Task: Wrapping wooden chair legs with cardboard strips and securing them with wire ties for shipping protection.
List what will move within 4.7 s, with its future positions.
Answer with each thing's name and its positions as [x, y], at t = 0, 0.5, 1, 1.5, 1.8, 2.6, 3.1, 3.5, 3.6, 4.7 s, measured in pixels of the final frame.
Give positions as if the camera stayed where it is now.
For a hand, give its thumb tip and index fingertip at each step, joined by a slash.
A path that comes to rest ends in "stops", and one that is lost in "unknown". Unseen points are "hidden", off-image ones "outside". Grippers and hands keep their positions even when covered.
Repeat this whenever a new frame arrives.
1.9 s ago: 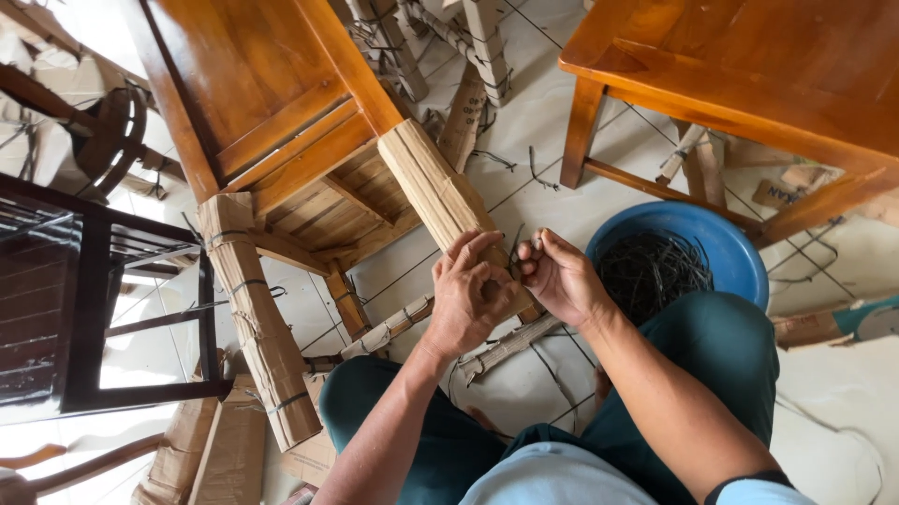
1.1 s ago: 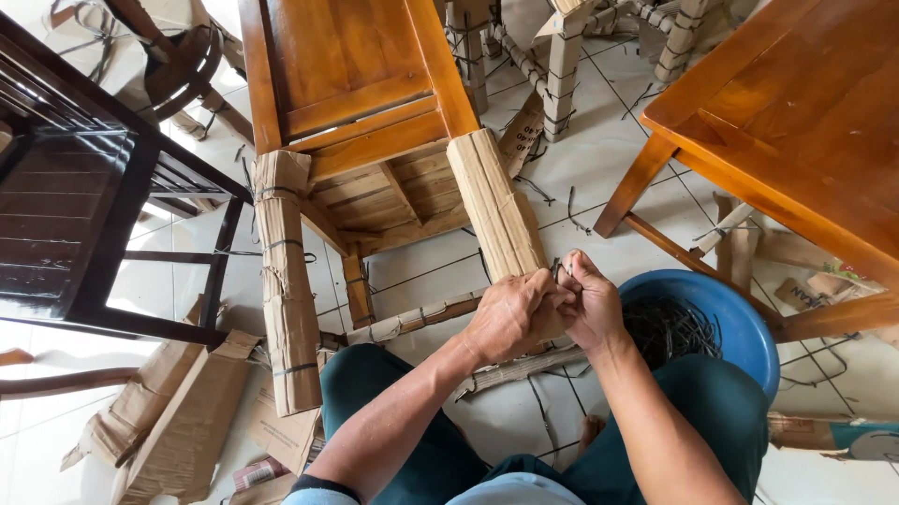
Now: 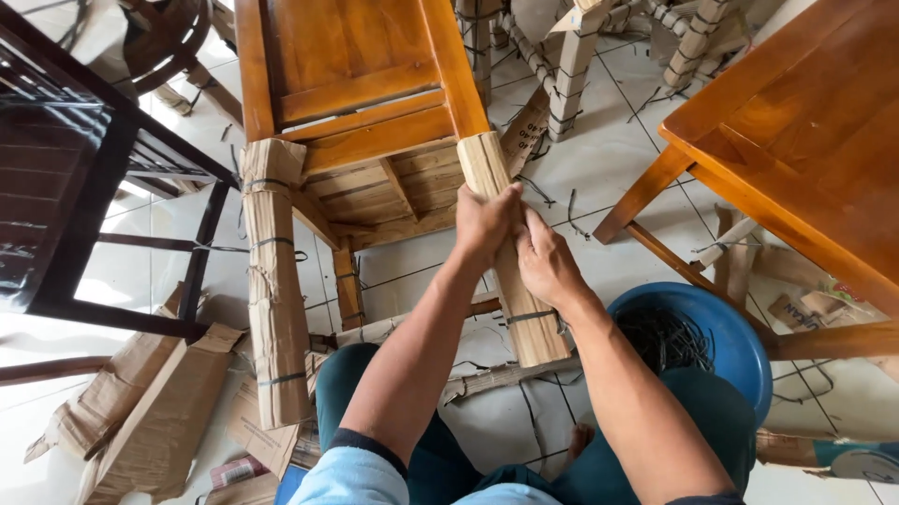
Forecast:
corrugated cardboard sleeve: [511, 250] [503, 242] [503, 233] [495, 235] [497, 236] [501, 233] [502, 232] [489, 242] [490, 245] [504, 235]
left hand: [519, 186]/[485, 183] [509, 185]/[502, 180] [517, 175]/[516, 185] [508, 173]/[503, 182] [512, 174]/[500, 180] [511, 178]/[509, 179] [512, 178]/[510, 181] [506, 179]/[494, 180] [506, 179]/[494, 180] [509, 178]/[506, 180]
right hand: [517, 224]/[511, 202] [556, 241]/[543, 231] [700, 373]/[691, 370] [628, 343]/[630, 331] [625, 340]/[624, 336] [763, 316]/[762, 315] [726, 340]/[713, 330] [658, 309]/[665, 312] [652, 304]/[654, 306] [792, 344]/[774, 339]

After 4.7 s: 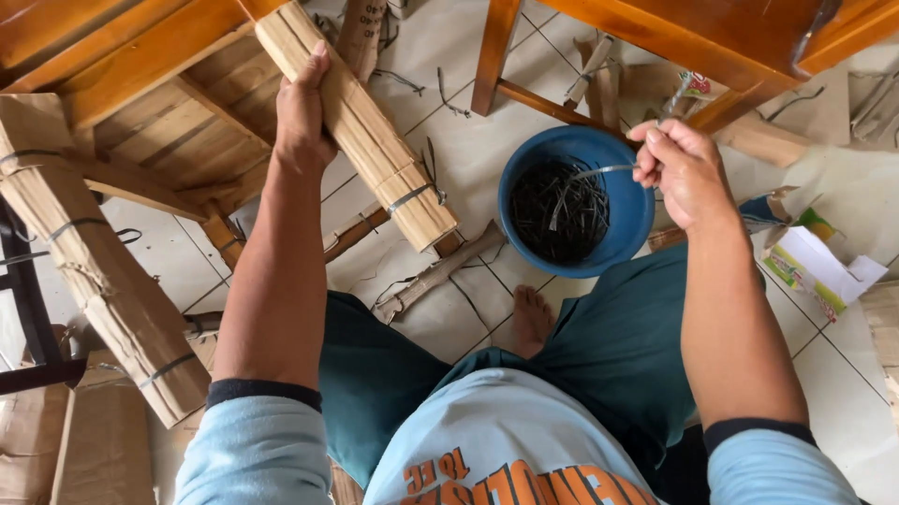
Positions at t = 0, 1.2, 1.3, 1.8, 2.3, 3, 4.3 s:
corrugated cardboard sleeve: [357, 126] [363, 130] [363, 130] [363, 130] [363, 130] [363, 130] [373, 136]
black tie strip: [597, 173] [392, 28] [339, 18] [284, 58] [315, 60] [323, 68] outside
left hand: [325, 48]/[330, 57] [343, 153]/[304, 108] [364, 116]/[312, 56] [294, 59]/[316, 62] [265, 84]/[287, 95] [335, 95]/[346, 98] [322, 20]/[330, 28]
right hand: [649, 136]/[634, 137] [396, 18]/[388, 37] [332, 26]/[326, 46] [299, 66]/[296, 61] [352, 28]/[360, 46] [335, 66]/[319, 74] outside

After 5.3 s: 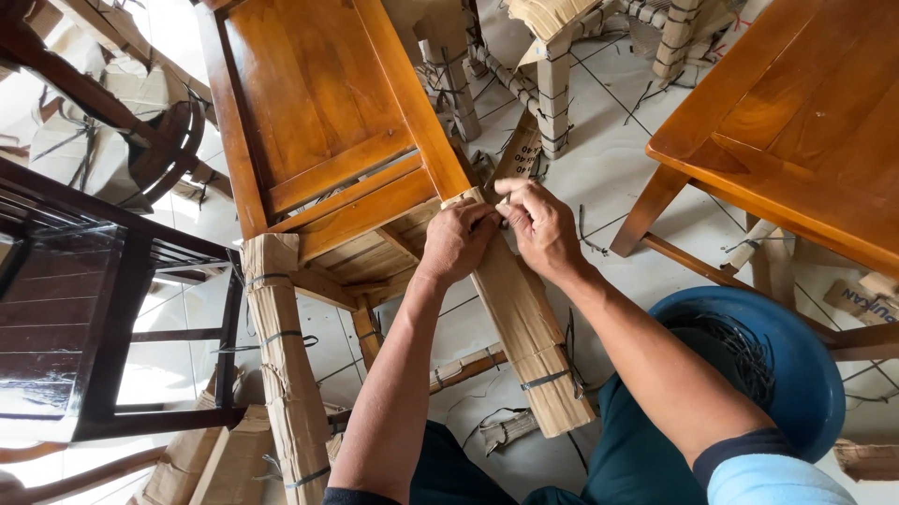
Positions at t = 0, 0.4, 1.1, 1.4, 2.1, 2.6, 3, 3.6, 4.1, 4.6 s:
black tie strip: [497, 208] [495, 204] [491, 209] [486, 223] [492, 217] [496, 219] [488, 224] [493, 209] [497, 207] [486, 200]
left hand: [497, 218]/[501, 215] [502, 217]/[499, 221] [484, 229]/[483, 212] [476, 228]/[473, 213] [485, 231]/[486, 225] [468, 214]/[480, 229] [463, 211]/[477, 230] [489, 174]/[501, 187] [497, 220]/[501, 201] [487, 205]/[492, 209]
right hand: [496, 204]/[500, 212] [501, 199]/[501, 199] [501, 221]/[498, 219] [494, 219]/[492, 227] [498, 205]/[507, 220] [511, 194]/[503, 222] [511, 186]/[507, 210] [498, 183]/[489, 204] [505, 189]/[498, 204] [498, 226]/[508, 241]

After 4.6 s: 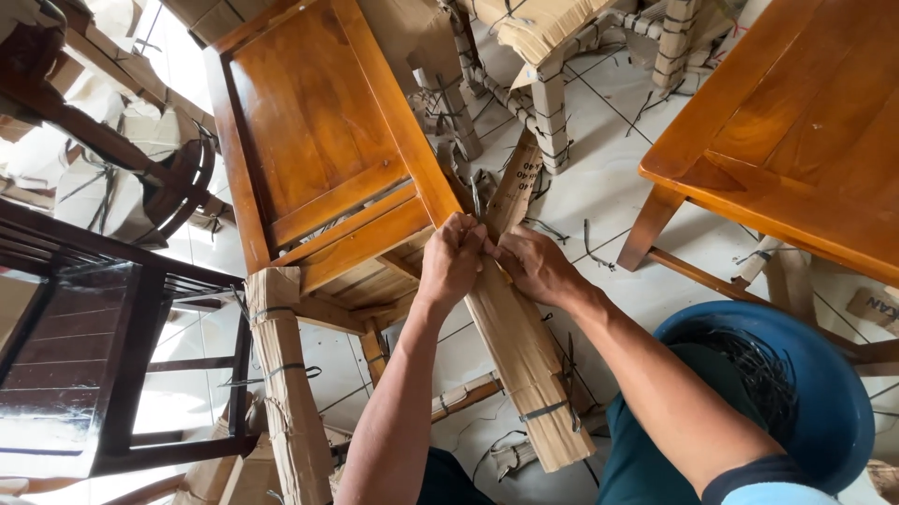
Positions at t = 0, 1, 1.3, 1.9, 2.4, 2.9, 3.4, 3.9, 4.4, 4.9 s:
black tie strip: [482, 224] [494, 226] [496, 244] [491, 234] [490, 239] [491, 237] [490, 241] [491, 241] [473, 254] [473, 254]
left hand: [481, 231]/[487, 235] [494, 236]/[498, 243] [487, 237]/[491, 239] [485, 244]/[474, 210] [487, 252]/[475, 209] [484, 249]/[486, 241] [485, 255]/[485, 249] [483, 254]/[480, 257] [482, 294]/[442, 265] [477, 340]/[502, 313]
right hand: [495, 249]/[507, 264] [499, 230]/[497, 223] [504, 249]/[500, 249] [494, 236]/[498, 227] [492, 246]/[484, 238] [491, 244]/[486, 242] [492, 237]/[490, 238] [491, 239]/[494, 242] [525, 244]/[522, 230] [507, 319]/[507, 327]

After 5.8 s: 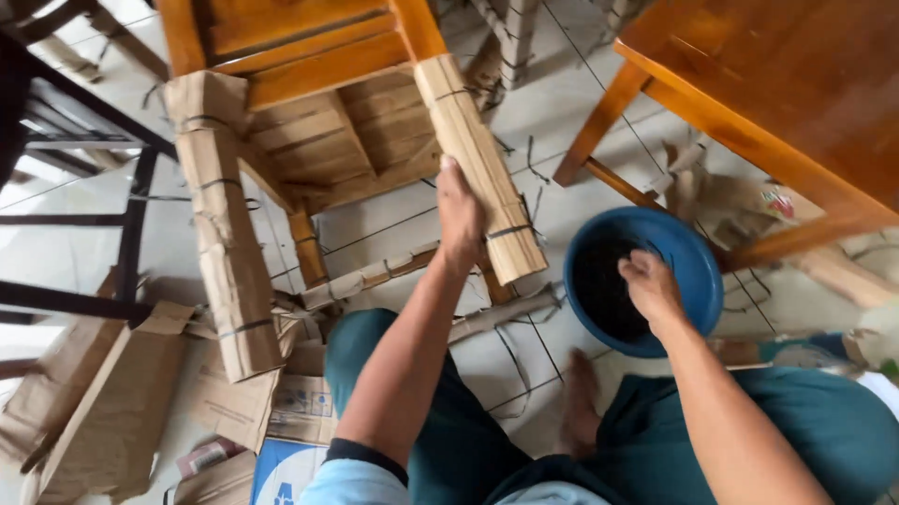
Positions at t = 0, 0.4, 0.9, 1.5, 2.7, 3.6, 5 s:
blue plastic basin: [643, 281] [613, 276] [573, 278] [580, 271] stops
corrugated cardboard sleeve: [479, 168] [474, 160] [473, 151] [475, 145] [477, 148] [476, 152] [476, 158]
left hand: [455, 145]/[491, 161] [449, 148]/[462, 157] [446, 151]/[471, 173] [447, 139]/[476, 158] stops
right hand: [613, 263]/[625, 257] [553, 318]/[549, 291] [586, 262]/[586, 251] [603, 228]/[601, 231] [619, 246]/[619, 254] [550, 283]/[551, 287] [524, 295]/[529, 289]

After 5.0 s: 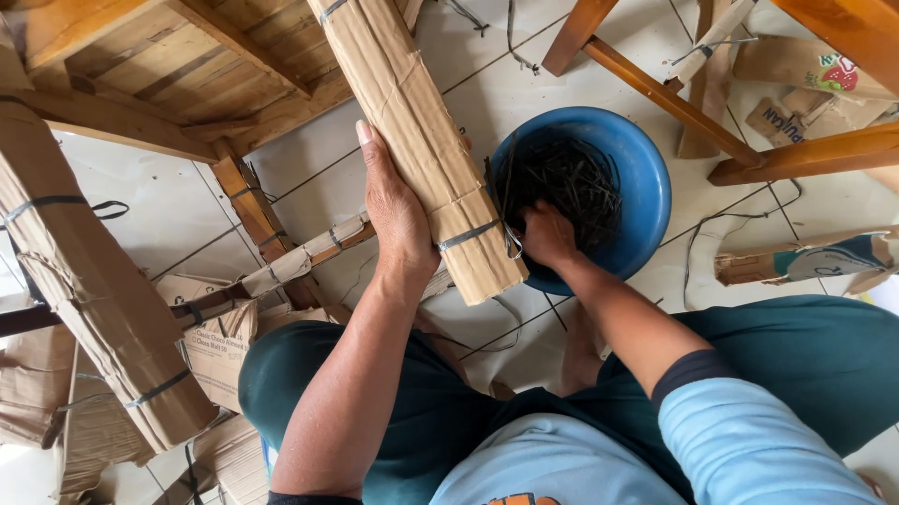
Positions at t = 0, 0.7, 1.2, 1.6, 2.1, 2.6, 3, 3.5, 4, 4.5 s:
black tie strip: hidden [581, 168] [638, 178] [643, 94] [441, 109] [413, 94] [409, 95] [415, 95] [465, 65] [484, 67]
left hand: [363, 108]/[413, 135] [359, 113]/[418, 143] [361, 111]/[421, 139] [366, 142]/[324, 109] [388, 131]/[388, 128] [417, 127]/[428, 137] [433, 140]/[433, 139] [359, 74]/[364, 64] [462, 71]/[460, 66] [463, 80]/[447, 96]
right hand: [513, 230]/[519, 219] [624, 183]/[614, 174] [682, 174]/[665, 181] [691, 98]/[656, 113] [516, 59]/[506, 98] [472, 104]/[451, 105] [467, 99]/[405, 120] [479, 62]/[492, 87] [466, 36]/[488, 63] [494, 39]/[510, 79]

